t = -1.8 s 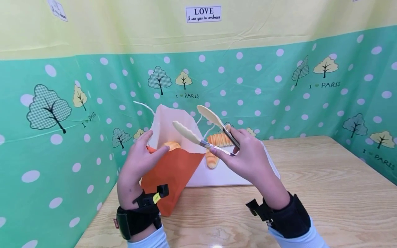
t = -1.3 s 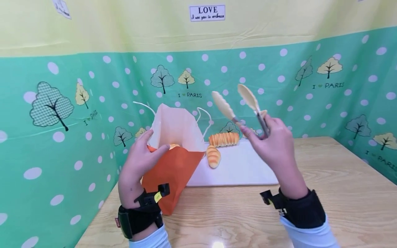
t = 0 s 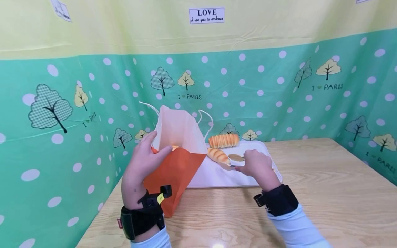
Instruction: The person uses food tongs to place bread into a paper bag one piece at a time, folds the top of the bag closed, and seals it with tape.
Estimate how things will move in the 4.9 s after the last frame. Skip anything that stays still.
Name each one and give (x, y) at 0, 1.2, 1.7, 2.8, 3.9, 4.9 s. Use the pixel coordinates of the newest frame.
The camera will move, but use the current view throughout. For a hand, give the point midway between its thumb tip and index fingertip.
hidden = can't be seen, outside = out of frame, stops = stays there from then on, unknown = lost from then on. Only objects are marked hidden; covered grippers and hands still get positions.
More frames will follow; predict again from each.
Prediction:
cream-tipped metal food tongs: (236, 163) (248, 166) (249, 160) (232, 125) (209, 144) (233, 123)
small croissant: (218, 156) (232, 163) (234, 156) (211, 98) (195, 144) (180, 145)
left hand: (159, 139) (163, 140) (164, 140) (169, 140) (167, 140) (156, 138)
right hand: (240, 169) (250, 171) (252, 165) (237, 129) (215, 147) (237, 131)

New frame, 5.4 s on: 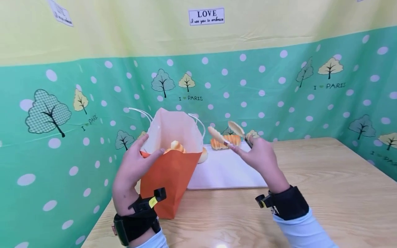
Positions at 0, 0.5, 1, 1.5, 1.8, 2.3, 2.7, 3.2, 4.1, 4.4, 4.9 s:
cream-tipped metal food tongs: (234, 139) (212, 157) (213, 158) (244, 170) (242, 172) (239, 168) (241, 145) (241, 122) (205, 150) stops
round bun: (203, 155) (203, 155) (203, 155) (222, 165) (223, 166) (222, 163) (221, 134) (217, 102) (179, 134) stops
left hand: (151, 140) (152, 142) (152, 142) (156, 140) (156, 141) (158, 141) (160, 142) (162, 141) (157, 144) stops
right hand: (238, 150) (212, 167) (216, 168) (246, 176) (246, 178) (243, 175) (244, 151) (246, 126) (209, 153) stops

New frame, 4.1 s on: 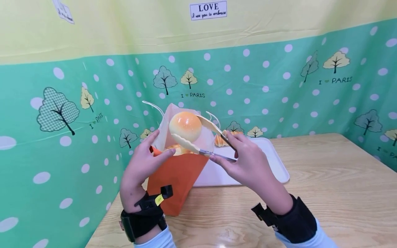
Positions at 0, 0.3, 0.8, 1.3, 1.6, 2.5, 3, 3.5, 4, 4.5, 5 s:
cream-tipped metal food tongs: (212, 143) (212, 144) (212, 143) (214, 134) (222, 129) (254, 128) (247, 140) (249, 142) (248, 162) (248, 163) (247, 151)
orange paper bag: (178, 163) (178, 163) (178, 164) (178, 162) (175, 161) (164, 162) (166, 162) (165, 162) (168, 162) (169, 161) (171, 162)
round bun: (185, 127) (186, 129) (185, 127) (196, 144) (192, 143) (175, 147) (176, 148) (177, 149) (178, 150) stops
long ridged bread roll: (225, 140) (225, 140) (225, 140) (225, 140) (225, 140) (225, 140) (225, 140) (225, 140) (213, 161) (219, 162) (214, 144)
left hand: (164, 139) (164, 139) (163, 139) (159, 140) (153, 138) (140, 142) (141, 141) (141, 141) (143, 140) (146, 140) (149, 139)
right hand: (216, 146) (217, 147) (216, 146) (220, 138) (228, 133) (255, 132) (251, 148) (252, 147) (253, 167) (252, 164) (252, 156)

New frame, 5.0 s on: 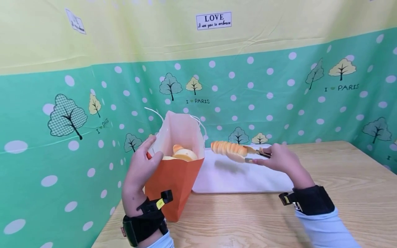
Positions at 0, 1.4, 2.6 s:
cream-tipped metal food tongs: (252, 156) (212, 144) hidden
long ridged bread roll: (229, 149) (177, 116) hidden
left hand: (155, 144) (163, 143) unknown
right hand: (257, 161) (217, 148) unknown

